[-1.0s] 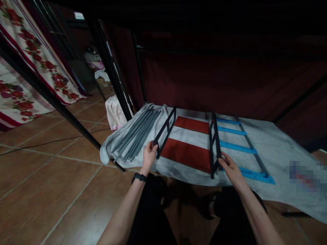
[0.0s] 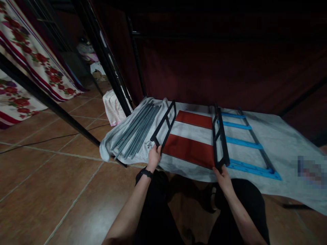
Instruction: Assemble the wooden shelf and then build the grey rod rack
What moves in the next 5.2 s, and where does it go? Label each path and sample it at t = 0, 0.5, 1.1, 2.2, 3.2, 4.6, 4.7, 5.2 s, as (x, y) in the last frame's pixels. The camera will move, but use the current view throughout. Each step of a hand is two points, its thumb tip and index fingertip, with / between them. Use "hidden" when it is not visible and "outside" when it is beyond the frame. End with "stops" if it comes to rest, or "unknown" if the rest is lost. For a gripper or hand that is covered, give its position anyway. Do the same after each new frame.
left hand: (160, 147)/(160, 147) (161, 149)/(160, 147) (162, 149)/(161, 148) (184, 154)/(186, 148) (199, 151)/(199, 142) (207, 157)/(211, 153) (208, 157)/(213, 152) (221, 160)/(238, 154)

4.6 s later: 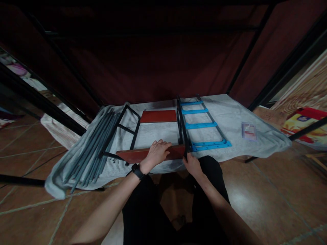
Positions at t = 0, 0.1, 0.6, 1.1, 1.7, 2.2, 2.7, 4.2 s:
left hand: (168, 152)/(172, 147) (170, 152)/(174, 145) (180, 152)/(190, 141) (179, 151)/(190, 142) (180, 152)/(189, 142) (180, 152)/(190, 141) (179, 151)/(189, 141) (178, 148)/(188, 140)
right hand: (184, 158)/(186, 154) (185, 158)/(186, 154) (190, 161)/(185, 152) (192, 158)/(188, 158) (190, 157)/(187, 157) stops

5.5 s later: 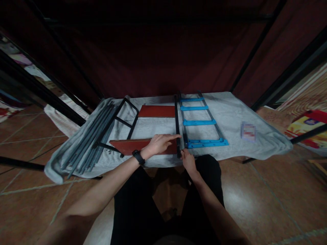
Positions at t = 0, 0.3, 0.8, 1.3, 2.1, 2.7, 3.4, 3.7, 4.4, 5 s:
black metal side frame: (177, 125) (178, 125) (178, 125) (179, 125) (177, 124) (170, 123) (169, 125) (170, 124) (172, 121) (177, 122)
small metal screw: hidden hidden hidden hidden hidden hidden hidden (102, 164) (170, 136) (177, 139)
left hand: (170, 144)/(181, 135) (170, 144)/(181, 136) (170, 144)/(181, 136) (170, 144)/(182, 137) (171, 145)/(183, 138) (168, 148)/(176, 135) (112, 156)/(112, 156) (105, 162)/(108, 162) (169, 140)/(170, 139) (178, 143)/(177, 139)
right hand: (182, 152)/(180, 154) (182, 153)/(180, 156) (181, 152)/(180, 157) (182, 152)/(180, 154) (186, 151)/(186, 147) (174, 148)/(173, 141) (173, 148)/(173, 141) (173, 147)/(172, 140) (175, 144)/(176, 133) (181, 136)/(179, 133)

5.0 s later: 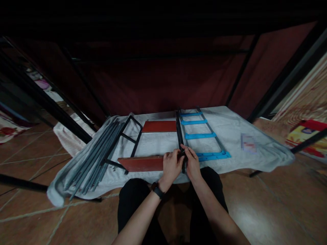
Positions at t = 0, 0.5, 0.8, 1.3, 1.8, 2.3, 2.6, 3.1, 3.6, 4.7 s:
black metal side frame: (180, 136) (183, 138) (186, 137) (189, 137) (186, 138) (182, 139) stops
small metal screw: (182, 153) (187, 155) (191, 157) (191, 154) (189, 155) (188, 156) (187, 156) (188, 156) hidden hidden
left hand: (183, 156)/(182, 152) (188, 159)/(188, 152) (188, 161)/(187, 151) (188, 161)/(184, 149) (180, 158)/(184, 151) stops
right hand: (186, 150)/(183, 147) (195, 152)/(194, 151) (195, 154)/(195, 153) (193, 153)/(192, 153) (192, 154)/(188, 151) (191, 153)/(190, 155) (190, 153)/(188, 155) (189, 154)/(187, 156) (187, 152)/(186, 158) (189, 154)/(188, 160)

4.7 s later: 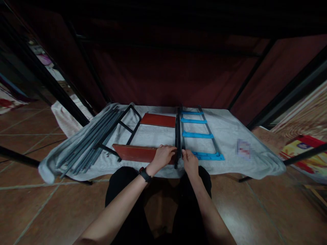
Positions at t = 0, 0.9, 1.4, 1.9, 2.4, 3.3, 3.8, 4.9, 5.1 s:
small metal screw: hidden hidden hidden hidden hidden hidden hidden (95, 162) (101, 157)
left hand: (174, 153)/(178, 150) (174, 153)/(178, 150) (174, 154)/(178, 151) (174, 154)/(177, 151) (174, 154)/(177, 151) (174, 153)/(177, 152) (174, 153)/(177, 152) (97, 163)/(102, 160) (101, 160)/(104, 156)
right hand: (184, 151)/(182, 157) (184, 150)/(182, 155) (183, 150)/(183, 152) (183, 150)/(181, 155) (184, 150)/(182, 155) (182, 150)/(181, 155) (182, 149)/(181, 155) (167, 157)/(167, 152) (167, 157)/(167, 150)

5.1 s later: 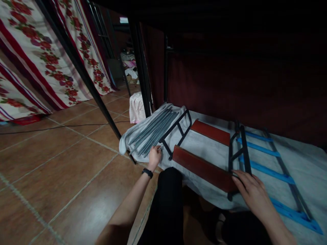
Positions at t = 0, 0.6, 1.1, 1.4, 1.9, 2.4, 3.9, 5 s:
black metal side frame: (177, 132) (183, 132) (183, 132) (184, 131) (184, 132) (184, 133) (181, 137) (181, 136)
left hand: (159, 150)/(160, 148) (172, 149)/(174, 141) (173, 151)/(176, 145) (175, 159)/(176, 151) (172, 158)/(175, 156) (173, 157)/(177, 154) unknown
right hand: (235, 182)/(232, 173) (213, 169)/(208, 162) (214, 169)/(209, 163) (214, 168)/(209, 163) (214, 168)/(210, 163) (214, 169)/(210, 163) (179, 152)/(173, 142) (177, 152)/(172, 142)

